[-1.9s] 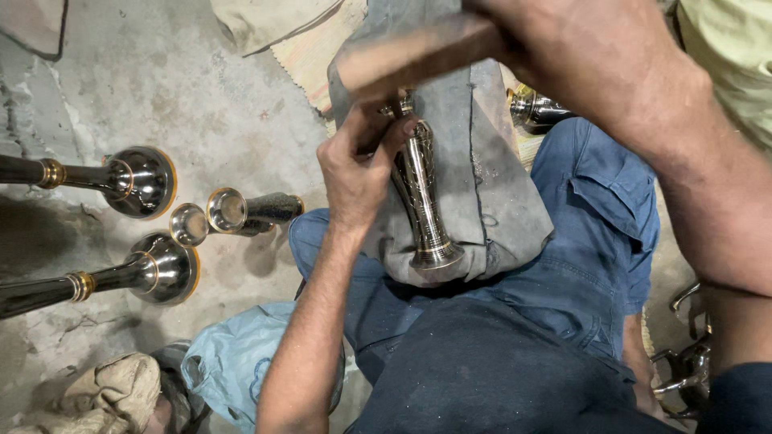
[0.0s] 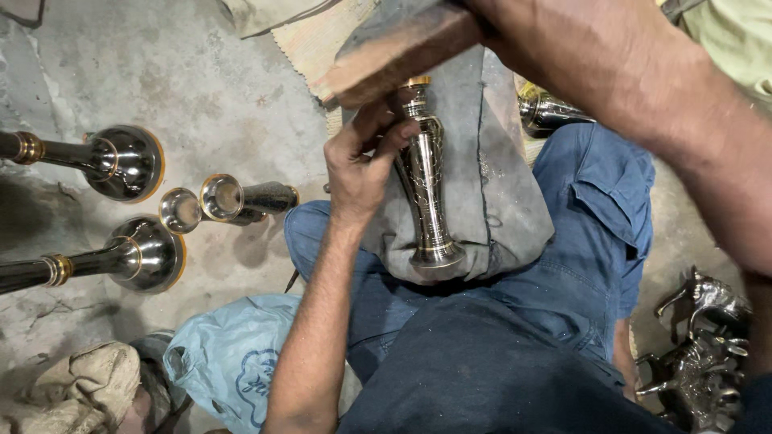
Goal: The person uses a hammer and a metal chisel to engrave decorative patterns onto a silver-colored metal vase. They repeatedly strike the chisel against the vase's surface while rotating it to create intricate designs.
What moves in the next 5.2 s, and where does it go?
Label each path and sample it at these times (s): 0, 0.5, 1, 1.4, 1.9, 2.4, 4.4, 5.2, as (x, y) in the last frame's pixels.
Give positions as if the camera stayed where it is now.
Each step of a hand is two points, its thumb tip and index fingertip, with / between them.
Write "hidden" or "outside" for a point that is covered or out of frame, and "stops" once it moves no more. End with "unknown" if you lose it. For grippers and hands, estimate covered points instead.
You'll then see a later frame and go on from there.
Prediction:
wooden block mallet: hidden hidden (452, 52) (523, 105) (583, 114) (436, 81) (457, 62) (542, 143)
metal chisel: (393, 108) (377, 117) (408, 113) (433, 127) (457, 149) (365, 114) (405, 129) (467, 141)
left hand: (412, 129)/(401, 104) (401, 132)/(381, 109) (424, 134)/(413, 117) (438, 147)/(442, 109) (445, 166)/(461, 133) (383, 136)/(373, 110) (423, 143)/(395, 112) (456, 158)/(471, 124)

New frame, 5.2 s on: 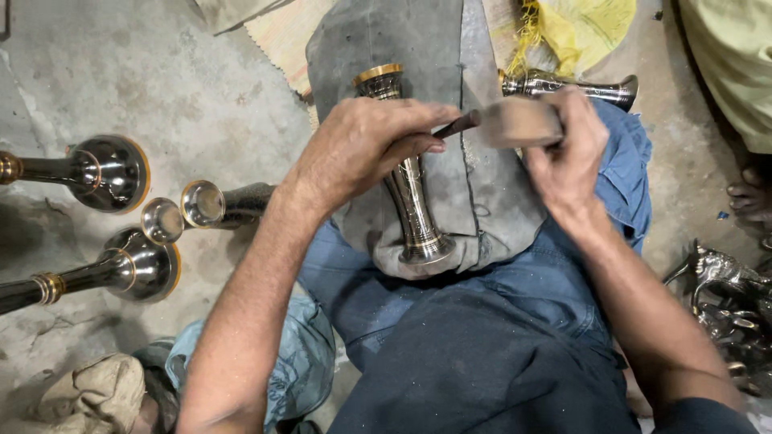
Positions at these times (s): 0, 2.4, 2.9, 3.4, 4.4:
wooden block mallet: (531, 123) (375, 92) (367, 89) (447, 57) (517, 107)
metal chisel: (449, 129) (368, 142) (364, 144) (390, 124) (439, 128)
left hand: (439, 148)/(452, 111) (381, 148)/(351, 142) (384, 148)/(356, 137) (414, 139)/(395, 123) (439, 149)/(447, 114)
right hand: (523, 115)/(546, 103) (432, 19)/(411, 9) (435, 17)/(429, 13) (515, 38)/(518, 9) (533, 105)/(550, 96)

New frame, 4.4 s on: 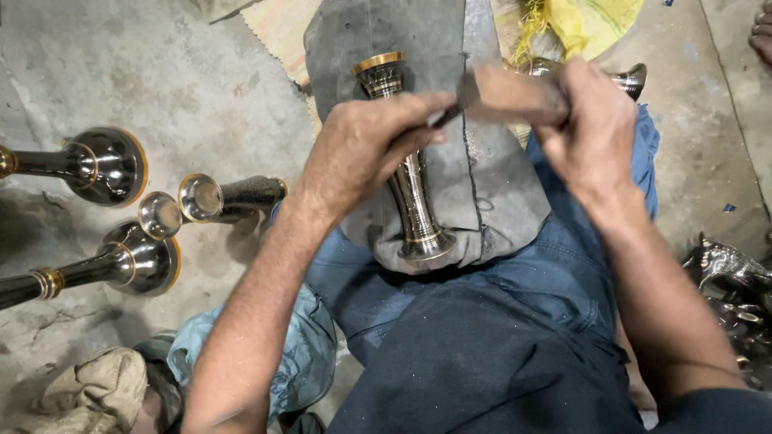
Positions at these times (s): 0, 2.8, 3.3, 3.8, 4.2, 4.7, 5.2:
wooden block mallet: (521, 98) hidden (403, 105) (495, 66) (561, 38) (552, 53) (517, 111)
metal chisel: (442, 119) (375, 148) (391, 134) (409, 119) (411, 120) (434, 119) (438, 124)
left hand: (441, 141)/(449, 105) (394, 149)/(374, 148) (397, 151)/(368, 142) (417, 144)/(400, 115) (420, 144)/(403, 105) (431, 145)/(426, 108) (440, 148)/(441, 105)

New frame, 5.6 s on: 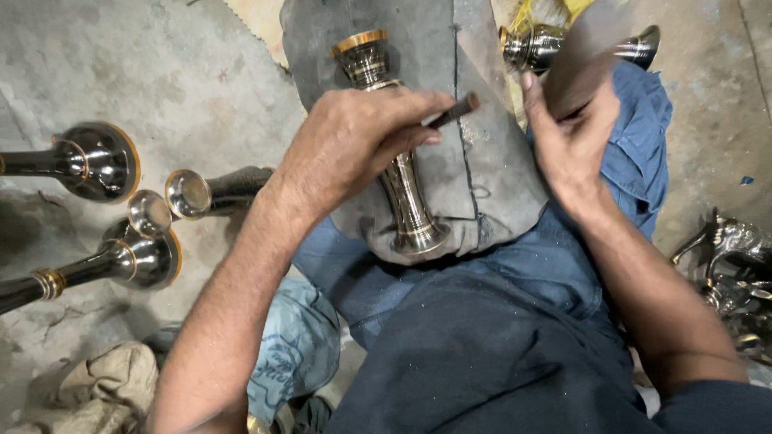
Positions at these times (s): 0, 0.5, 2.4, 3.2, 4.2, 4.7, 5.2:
wooden block mallet: (585, 60) (533, 153) (373, 38) (507, 65) (576, 59) (415, 32) hidden
metal chisel: (444, 117) (457, 149) (320, 154) (414, 107) (423, 109) (356, 108) (355, 112)
left hand: (434, 141)/(445, 101) (436, 162)/(462, 134) (333, 150)/(314, 141) (416, 139)/(417, 92) (417, 136)/(425, 99) (382, 115)/(346, 97) (385, 122)/(356, 112)
right hand: (531, 91)/(554, 87) (532, 95)/(558, 102) (387, 101)/outside (515, 99)/(518, 39) (564, 66)/(575, 47) (500, 10)/outside unknown

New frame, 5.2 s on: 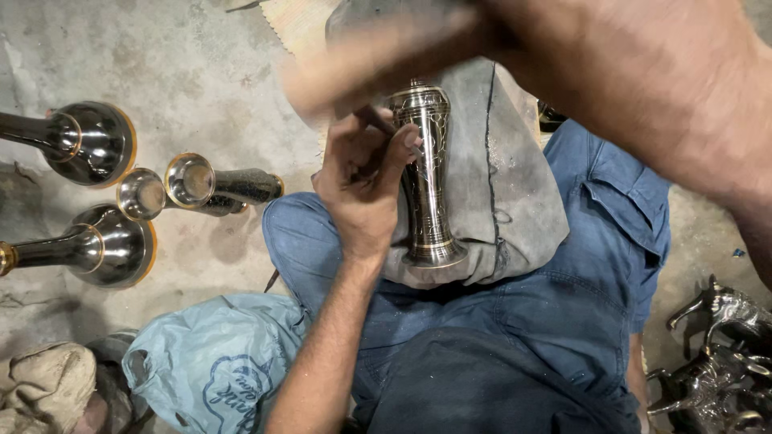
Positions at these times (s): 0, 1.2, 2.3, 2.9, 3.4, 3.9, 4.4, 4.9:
wooden block mallet: hidden (568, 166) (556, 153) (530, 38) (482, 60) (420, 89) (481, 39) (493, 62)
metal chisel: (382, 123) (481, 155) (483, 148) (428, 105) (375, 127) (389, 123) (403, 118) (415, 120)
left hand: (411, 137)/(383, 124) (466, 174)/(491, 141) (463, 165)/(485, 136) (427, 135)/(422, 92) (400, 135)/(373, 126) (410, 141)/(369, 119) (419, 131)/(397, 104) (427, 133)/(409, 94)

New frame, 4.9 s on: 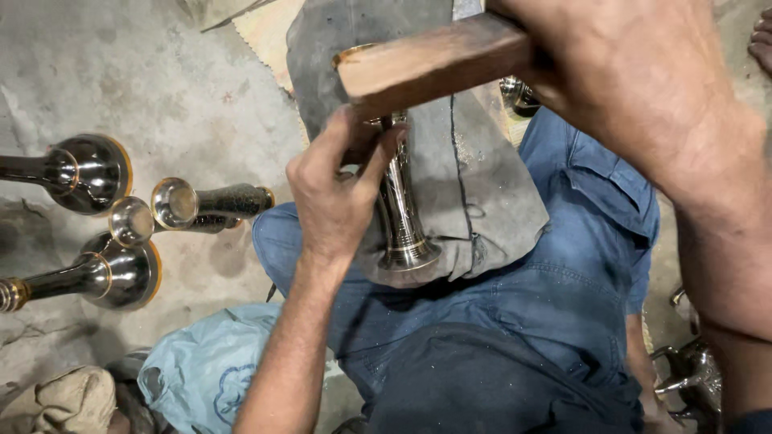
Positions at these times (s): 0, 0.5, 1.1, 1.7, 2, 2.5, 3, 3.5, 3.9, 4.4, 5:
wooden block mallet: (452, 57) (558, 62) (501, 82) (473, 56) (443, 17) (416, 81) (398, 94) (456, 61) (491, 66) (486, 78) (379, 81)
metal chisel: (384, 123) (430, 117) (400, 105) (383, 107) (360, 120) hidden hidden hidden (413, 101) (423, 106) (330, 118)
left hand: (398, 134)/(374, 97) (424, 148)/(424, 104) (399, 142)/(394, 92) (391, 131)/(374, 87) (372, 138)/(347, 105) (369, 152)/(341, 142) (368, 154)/(345, 146) (400, 126)/(373, 100) (417, 123)/(406, 83) (416, 132)/(410, 89) (349, 133)/(328, 103)
right hand: (520, 62)/(527, 16) (519, 112)/(544, 84) (519, 111)/(532, 62) (533, 68)/(542, 32) (517, 48)/(529, 10) (522, 18)/(504, 12) (488, 33)/(497, 28) (517, 58)/(531, 18) (521, 93)/(542, 54) (494, 121)/(512, 72) (384, 135)/(391, 34)

